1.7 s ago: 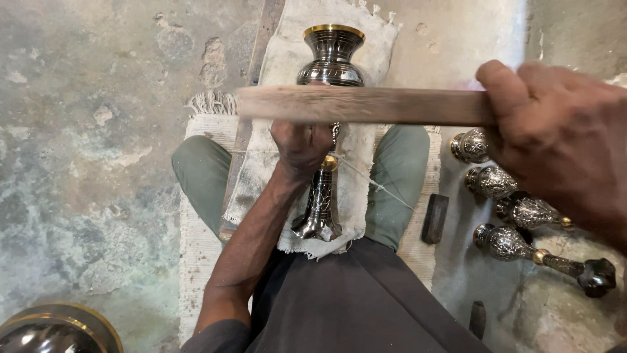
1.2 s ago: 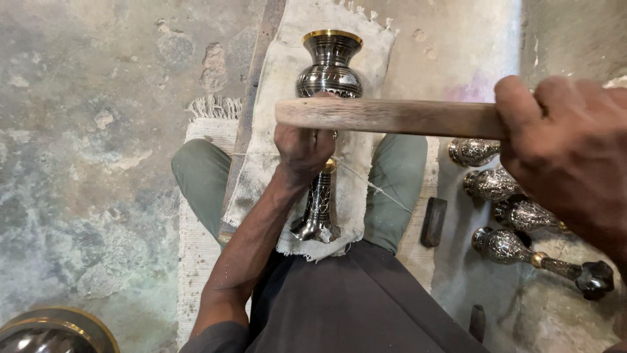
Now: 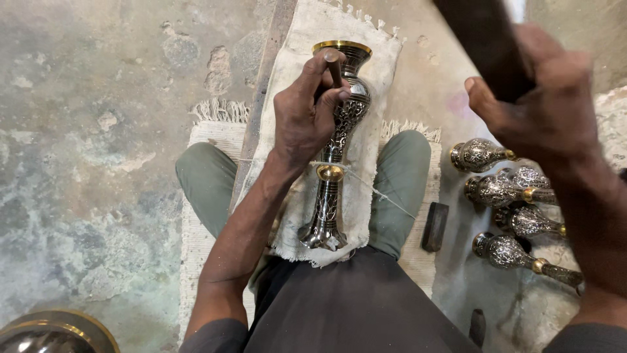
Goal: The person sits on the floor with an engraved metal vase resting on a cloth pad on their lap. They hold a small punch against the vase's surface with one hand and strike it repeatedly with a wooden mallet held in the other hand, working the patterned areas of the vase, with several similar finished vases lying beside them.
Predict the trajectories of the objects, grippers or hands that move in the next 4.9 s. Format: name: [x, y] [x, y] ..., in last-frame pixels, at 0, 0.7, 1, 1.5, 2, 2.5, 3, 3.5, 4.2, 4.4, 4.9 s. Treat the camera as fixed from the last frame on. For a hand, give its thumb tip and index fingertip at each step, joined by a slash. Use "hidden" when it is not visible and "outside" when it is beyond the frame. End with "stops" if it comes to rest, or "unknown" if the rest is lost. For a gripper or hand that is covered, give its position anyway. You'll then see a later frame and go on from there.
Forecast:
wooden mallet stick: [477, 34] [378, 49] [362, 32] [383, 57] [379, 55] [415, 61] [553, 29] [428, 50] [504, 36] [505, 39] [457, 52]
small metal punch: [336, 75] [331, 82] [328, 82] [336, 86] [334, 89] [311, 77] [349, 80] [357, 79] [370, 74] stops
left hand: [339, 85]/[338, 59] [339, 94]/[333, 63] [336, 93]/[331, 62] [339, 94]/[330, 52] [346, 97]/[338, 71] [330, 86]/[318, 64] [350, 94]/[348, 56] [360, 95]/[353, 55] [366, 95]/[363, 57] [366, 93]/[365, 56] [362, 90]/[369, 56]
right hand: [477, 81]/[499, 50] [478, 74]/[497, 52] [467, 77]/[486, 58] [475, 76]/[487, 61] [481, 73]/[493, 48] [497, 91]/[517, 71] [508, 86]/[542, 58] [507, 94]/[533, 70] [508, 104]/[517, 49] [524, 94]/[529, 51] [517, 95]/[532, 60]

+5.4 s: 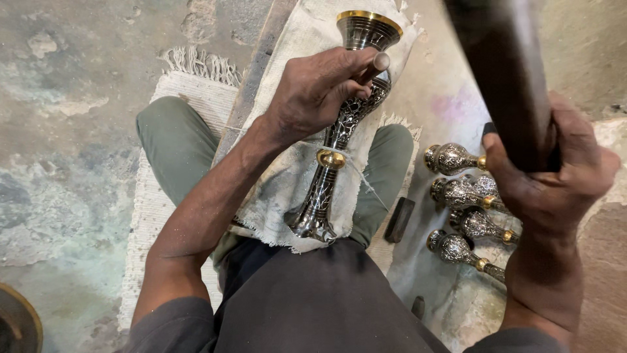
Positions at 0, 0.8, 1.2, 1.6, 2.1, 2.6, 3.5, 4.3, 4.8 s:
wooden mallet stick: [505, 69] [437, 67] [575, 55] [415, 72] [410, 70] [547, 108] [458, 184] [480, 201] [420, 172]
small metal punch: [370, 73] [375, 73] [377, 73] [369, 79] [362, 79] [317, 29] [391, 114] [389, 119] [392, 122]
left hand: [367, 79]/[385, 49] [359, 70]/[391, 52] [367, 77]/[392, 54] [361, 76]/[386, 53] [360, 74]/[386, 55] [335, 38]/[333, 4] [392, 114]/[415, 109] [386, 113]/[412, 110] [393, 115]/[418, 114]
right hand: [499, 143]/[536, 114] [489, 128]/[505, 87] [509, 115]/[545, 78] [490, 130]/[505, 91] [486, 131]/[504, 92] [452, 171]/[466, 163] [407, 181]/[418, 178] [418, 183]/[424, 182] [396, 180]/[402, 186]

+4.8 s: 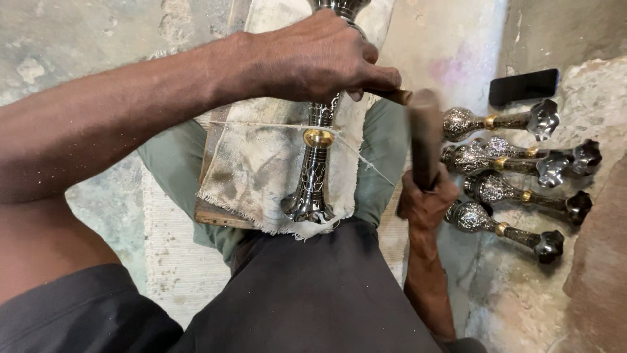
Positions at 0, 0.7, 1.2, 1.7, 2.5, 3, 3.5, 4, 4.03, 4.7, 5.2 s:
wooden mallet stick: [425, 142] [431, 152] [455, 165] [431, 138] [441, 142] [492, 159] [489, 156] [410, 149] [414, 146] [454, 158] [411, 147]
small metal punch: [385, 93] [385, 96] [379, 95] [374, 91] [374, 103] [371, 102] [373, 104] [373, 105] [375, 105] [374, 111] [365, 116]
left hand: [385, 86]/[411, 80] [379, 90]/[412, 86] [376, 93]/[408, 84] [360, 79]/[390, 84] [374, 95]/[391, 93] [366, 97]/[381, 91] [369, 93]/[385, 92] [364, 98]/[385, 92] [367, 99]/[384, 93] [371, 103]/[391, 100] [359, 108]/[375, 105]
right hand: [401, 154]/[408, 159] [399, 153]/[406, 155] [404, 150]/[414, 149] [396, 155]/[403, 157] [380, 169]/[398, 167] [402, 166]/[411, 162] [396, 168]/[404, 163] [386, 167]/[396, 169] [387, 167]/[395, 168] [389, 159]/[399, 163] [395, 163]/[407, 160]

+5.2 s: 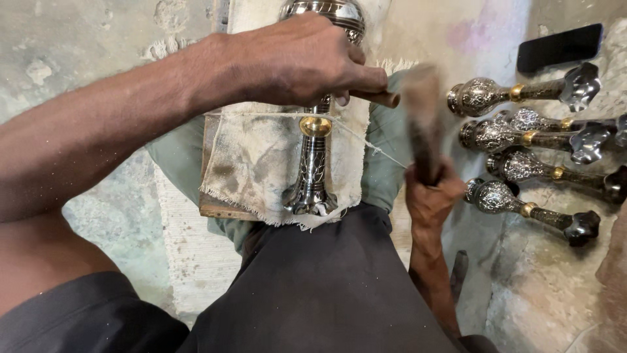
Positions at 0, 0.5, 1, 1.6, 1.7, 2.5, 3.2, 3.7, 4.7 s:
wooden mallet stick: [425, 126] [487, 106] [530, 91] [354, 73] [353, 69] [318, 45] [315, 52] [349, 61] [354, 55]
small metal punch: [372, 96] [377, 89] [309, 47] [295, 106] [296, 100] [299, 96] [298, 95] [298, 97] [292, 94]
left hand: [365, 88]/[383, 83] [358, 93]/[381, 80] [326, 61]/[316, 23] [310, 91]/[302, 71] [313, 93]/[304, 74] [319, 94]/[310, 78] [314, 93]/[308, 70] [313, 92]/[312, 75] [317, 87]/[310, 75]
right hand: [408, 143]/[421, 140] [407, 157]/[422, 146] [421, 153]/[449, 122] [478, 80]/[506, 66] [470, 80]/[494, 57] [464, 86]/[481, 56] [467, 92]/[478, 53] [463, 86]/[459, 34] [490, 65]/[462, 9]

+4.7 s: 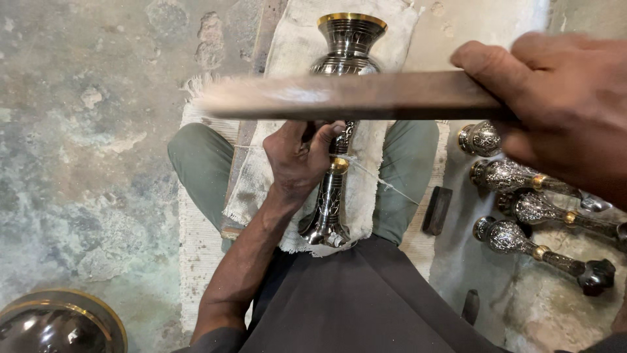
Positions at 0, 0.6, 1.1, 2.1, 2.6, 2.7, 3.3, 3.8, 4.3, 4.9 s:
wooden mallet stick: [370, 96] [385, 28] [354, 68] [355, 81] [359, 78] [348, 58] [380, 62] [541, 71] [559, 82] [411, 95]
small metal punch: [312, 127] [326, 105] [321, 108] [320, 111] [317, 110] [313, 105] [300, 96] [348, 114] [360, 112] [365, 113]
left hand: [335, 122]/[329, 112] [335, 114]/[330, 84] [333, 118]/[329, 98] [334, 118]/[332, 113] [325, 116]/[323, 107] [329, 119]/[317, 88] [319, 108]/[314, 86] [347, 128]/[355, 94] [349, 127]/[362, 93] [353, 125]/[368, 100]
right hand: [498, 113]/[472, 63] [468, 78]/[484, 45] [472, 97]/[476, 68] [474, 116]/[480, 76] [478, 90]/[461, 54] [476, 91]/[463, 54] [489, 95]/[489, 58] [475, 140]/[492, 127] [473, 130]/[495, 121] [472, 128]/[489, 121]

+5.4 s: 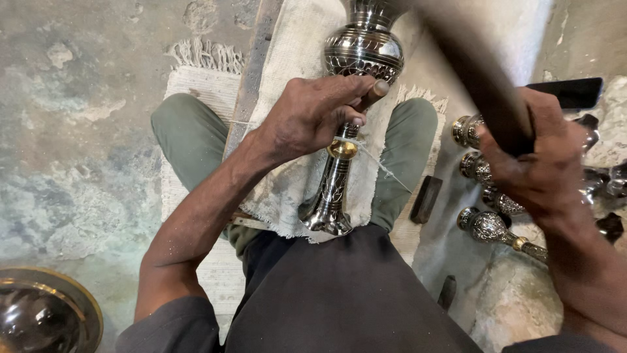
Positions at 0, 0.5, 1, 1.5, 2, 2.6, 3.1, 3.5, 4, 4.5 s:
wooden mallet stick: [475, 74] [439, 86] [418, 87] [391, 122] [268, 232] [316, 202] [472, 134] [431, 133] [497, 151] [453, 148]
small metal punch: [369, 99] [371, 98] [357, 97] [322, 86] [283, 74] [364, 81] [384, 99] stops
left hand: [346, 103]/[374, 76] [358, 115]/[374, 83] [346, 111]/[356, 95] [329, 112]/[342, 105] [304, 86]/[294, 70] [361, 99]/[378, 68] [353, 92]/[395, 84] [346, 88]/[394, 84] [341, 87]/[388, 83] [343, 90]/[387, 86]
right hand: [491, 125]/[511, 104] [504, 130]/[499, 114] [497, 120]/[501, 92] [448, 142]/[460, 118] [332, 223]/[338, 205] [333, 222]/[335, 200] [411, 174]/[419, 172] [405, 176]/[412, 174] [410, 175]/[414, 171] [403, 178]/[410, 173]

